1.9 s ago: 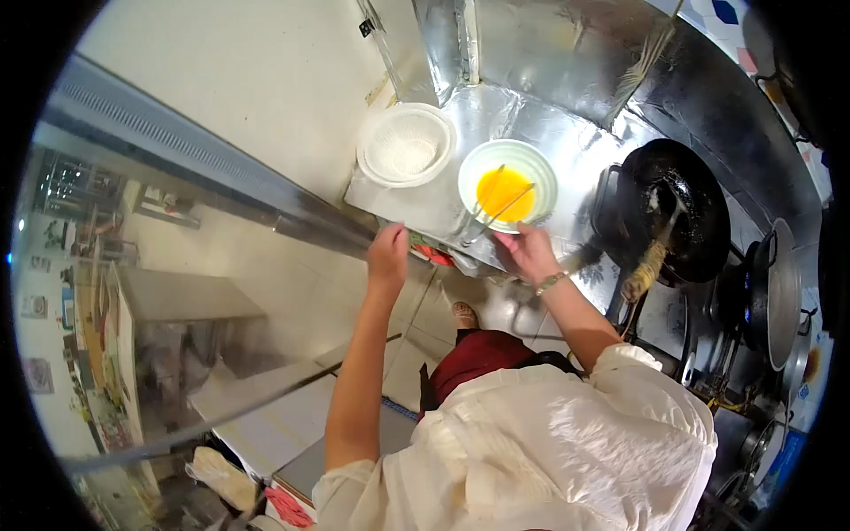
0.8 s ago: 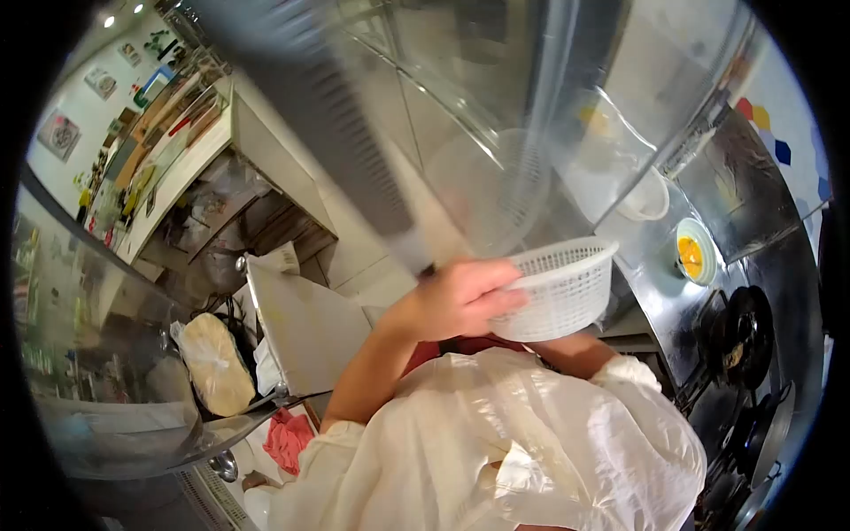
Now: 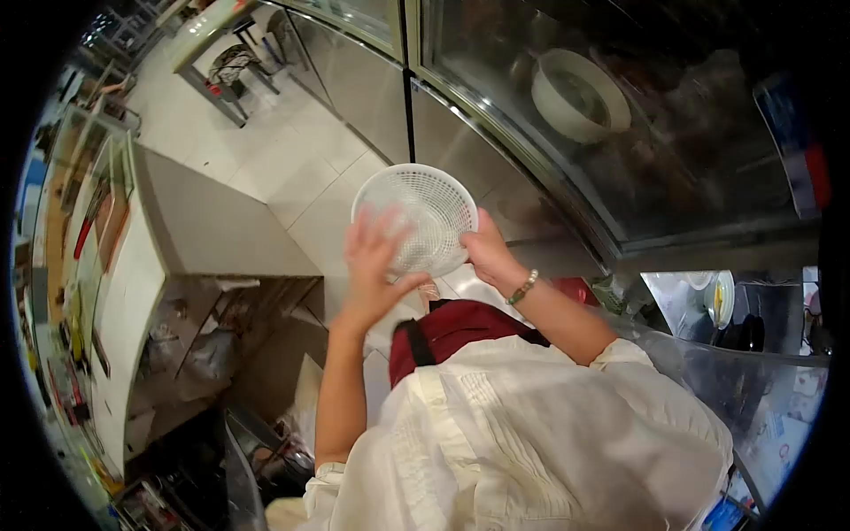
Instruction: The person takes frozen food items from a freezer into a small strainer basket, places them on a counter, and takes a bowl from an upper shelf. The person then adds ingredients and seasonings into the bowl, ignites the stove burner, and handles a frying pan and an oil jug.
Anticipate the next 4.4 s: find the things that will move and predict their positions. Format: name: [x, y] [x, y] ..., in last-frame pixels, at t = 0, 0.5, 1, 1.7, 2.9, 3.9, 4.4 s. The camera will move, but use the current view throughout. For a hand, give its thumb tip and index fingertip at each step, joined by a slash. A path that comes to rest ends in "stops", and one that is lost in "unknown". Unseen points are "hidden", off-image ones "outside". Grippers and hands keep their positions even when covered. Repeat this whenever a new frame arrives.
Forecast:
white plastic strainer basket: [414, 222] [320, 121] [327, 102] [428, 196] [505, 228] [499, 199] [499, 199]
steel freezer door: [498, 199] [500, 197] [478, 242] [481, 339] [496, 280] stops
left hand: [414, 263]/[407, 234] [290, 127]/[298, 124] [302, 90]/[313, 89] [418, 167]/[420, 174] [472, 194]/[473, 192] [509, 144]/[516, 138] [557, 152]/[570, 144]
right hand: [457, 233]/[452, 212] [431, 114]/[428, 104] [360, 191]/[368, 194] [452, 294]/[458, 298] [501, 246]/[512, 253] [532, 215]/[540, 219] [521, 210]/[524, 209]

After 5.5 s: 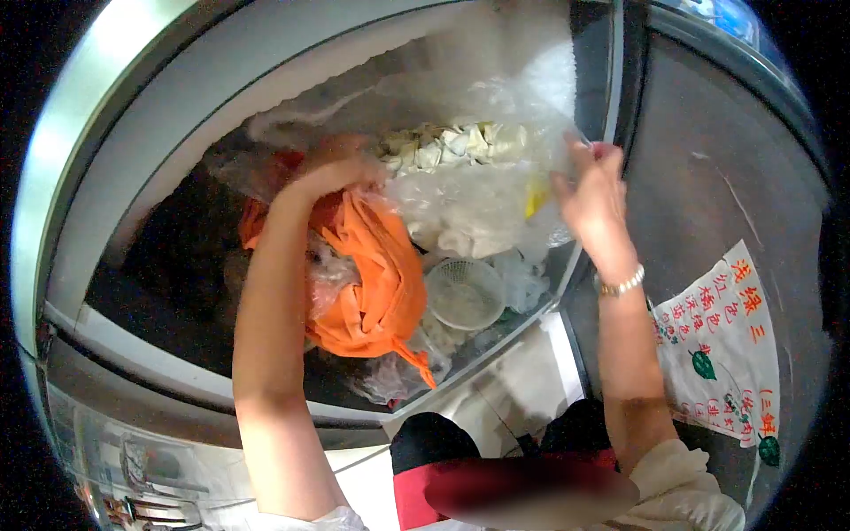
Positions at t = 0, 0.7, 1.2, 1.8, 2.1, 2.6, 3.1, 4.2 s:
clear plastic bag of dumplings: [465, 179] [446, 176] [438, 183] [458, 224] [456, 204] stops
handful of frozen dumplings: hidden hidden hidden hidden hidden hidden [395, 143] [467, 320]
handful of frozen dumplings: hidden hidden hidden hidden hidden [445, 135] hidden [598, 243]
left hand: [373, 182]/[371, 152] [346, 109]/[343, 115] [344, 110]/[340, 112] [402, 171]/[400, 152] [425, 198]/[435, 155] [414, 193]/[426, 164] [401, 145]/[402, 135] [476, 342]/[457, 285]
right hand: [557, 175]/[570, 138] [496, 106]/[493, 121] [473, 137]/[467, 134] [450, 191]/[445, 172] [444, 189]/[441, 164] [451, 139]/[446, 130] [440, 193]/[424, 163] [597, 241]/[566, 223]

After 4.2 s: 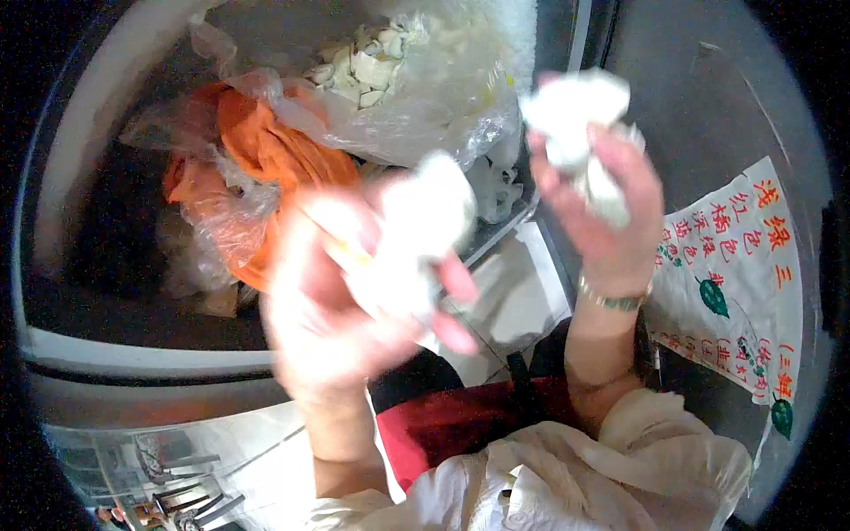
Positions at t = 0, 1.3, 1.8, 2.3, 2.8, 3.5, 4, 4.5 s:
clear plastic bag of dumplings: [398, 93] [392, 75] [408, 89] stops
handful of frozen dumplings: [414, 239] [421, 171] hidden hidden hidden hidden hidden hidden
handful of frozen dumplings: [587, 133] [431, 169] hidden hidden hidden hidden hidden hidden
handful of frozen dumplings: hidden hidden hidden hidden [339, 63] [422, 320] hidden hidden
handful of frozen dumplings: hidden hidden hidden hidden [377, 36] [582, 178] hidden hidden
left hand: [414, 276]/[382, 192] [333, 28]/[340, 37] [361, 44]/[366, 45] [392, 54]/[409, 38] [357, 53]/[364, 34] [427, 297]/[429, 254] [444, 202]/[433, 181] [329, 53]/[330, 49]
right hand: [588, 126]/[542, 102] [597, 37]/[578, 27] [416, 31]/[413, 28] [434, 60]/[420, 38] [391, 54]/[394, 39] [590, 178]/[561, 137] [488, 160]/[479, 159] [385, 47]/[374, 34]

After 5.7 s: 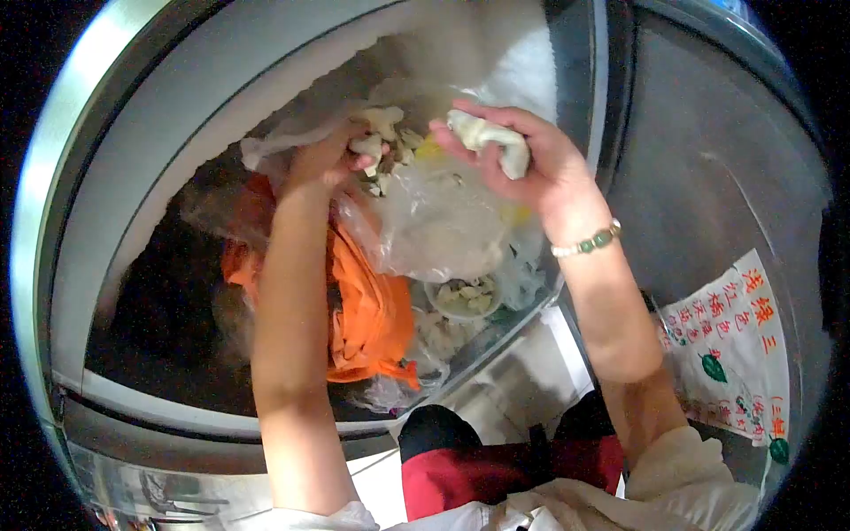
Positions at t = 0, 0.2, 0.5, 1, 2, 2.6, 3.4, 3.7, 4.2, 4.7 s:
white plastic strainer basket: [464, 291] [464, 291] [464, 291] [464, 291] [501, 314] [502, 315] [497, 314] [475, 299] stops
clear plastic bag of dumplings: [438, 212] [438, 212] [438, 212] [438, 212] [417, 173] [405, 151] [432, 181] [423, 177] [393, 148] [437, 205]
handful of frozen dumplings: [375, 135] [355, 149] [489, 374] hidden hidden hidden hidden hidden hidden hidden
handful of frozen dumplings: [489, 139] [575, 228] [519, 326] hidden hidden hidden hidden hidden hidden hidden
left hand: [364, 123]/[369, 116] [345, 147]/[356, 138] [472, 368]/[471, 351] [447, 305]/[449, 299] [352, 146]/[352, 139] [327, 96]/[325, 80] [409, 120]/[395, 109] [376, 117]/[365, 106] [311, 111]/[307, 97] [371, 85]/[374, 66]
right hand: [493, 111]/[464, 108] [584, 203]/[546, 182] [518, 306]/[514, 298] [498, 288]/[493, 290] [525, 345]/[521, 324] [524, 346]/[518, 327] [520, 341]/[519, 327] [494, 317]/[492, 310] [520, 282]/[530, 266] [402, 174]/[413, 87]

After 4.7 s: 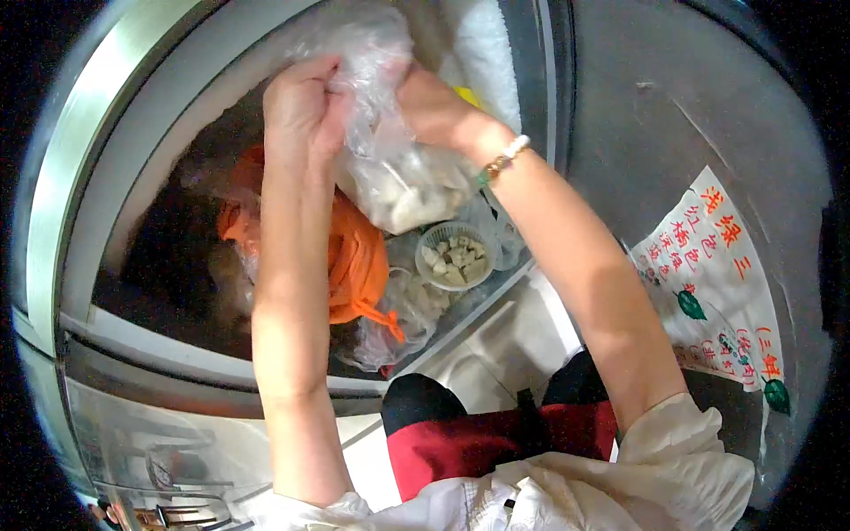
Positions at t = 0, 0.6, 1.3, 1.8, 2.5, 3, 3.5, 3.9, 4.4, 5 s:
clear plastic bag of dumplings: [396, 153] [539, 287] [540, 291] [544, 288] [543, 288] [549, 283] [545, 283] [543, 285] [545, 286] [541, 291]
yellow cloth bag: [466, 98] [440, 128] [414, 156] [393, 156] [403, 141] [391, 133] [392, 140] [407, 97] [393, 106] [441, 132]
left hand: [331, 56]/[334, 41] [465, 153]/[444, 129] [410, 218]/[412, 202] [452, 143]/[436, 123] [469, 139]/[451, 96] [429, 135]/[434, 109] [413, 109]/[401, 112] [353, 113]/[359, 100] [345, 83]/[336, 68] [362, 71]/[364, 55]
right hand: [366, 130]/[374, 57] [549, 275]/[556, 252] [545, 279]/[549, 264] [556, 274]/[556, 261] [557, 271]/[551, 258] [561, 272]/[557, 259] [557, 273]/[554, 261] [556, 274]/[552, 261] [555, 277]/[554, 262] [550, 279]/[549, 269]

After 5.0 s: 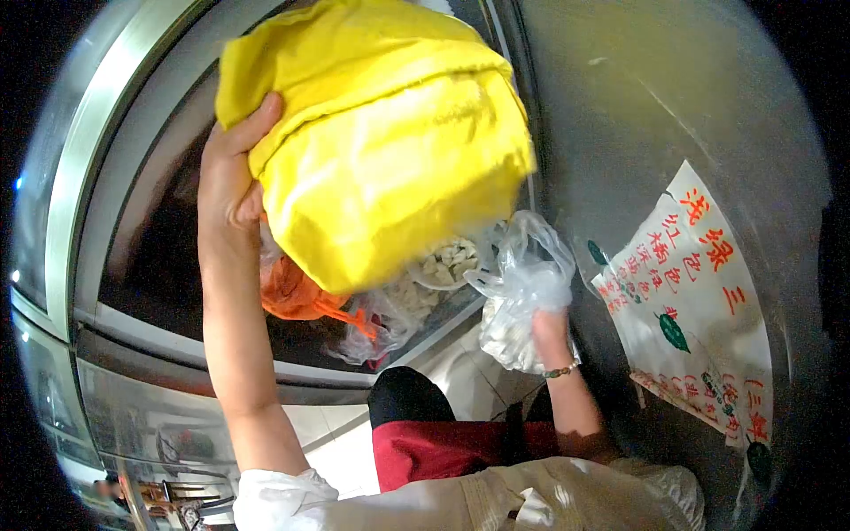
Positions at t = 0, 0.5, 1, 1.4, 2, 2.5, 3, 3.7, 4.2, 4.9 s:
white plastic strainer basket: [448, 260] [448, 260] [448, 260] [448, 260] [448, 260] [437, 247] [460, 269] hidden hidden hidden
steel freezer door: [664, 239] [664, 239] [664, 239] [664, 239] [664, 239] [664, 239] [664, 239] [498, 135] hidden hidden
clear plastic bag of dumplings: [525, 295] [520, 295] [524, 295] [520, 189] [363, 118] [388, 123] [388, 123] hidden hidden hidden
yellow cloth bag: [379, 139] [385, 129] [385, 150] [370, 164] [398, 177] [398, 177] [398, 177] [398, 177] hidden hidden
left hand: [278, 97]/[291, 74] [350, 153]/[375, 126] [356, 188]/[389, 151] [373, 142]/[372, 137] [363, 142]/[337, 137] [438, 278]/[434, 277] [445, 310]/[449, 293] unknown
right hand: [534, 283]/[534, 272] [530, 282]/[531, 268] [537, 285]/[537, 269] [554, 204]/[556, 173] [355, 84]/[352, 78] [426, 128]/[440, 106] unknown

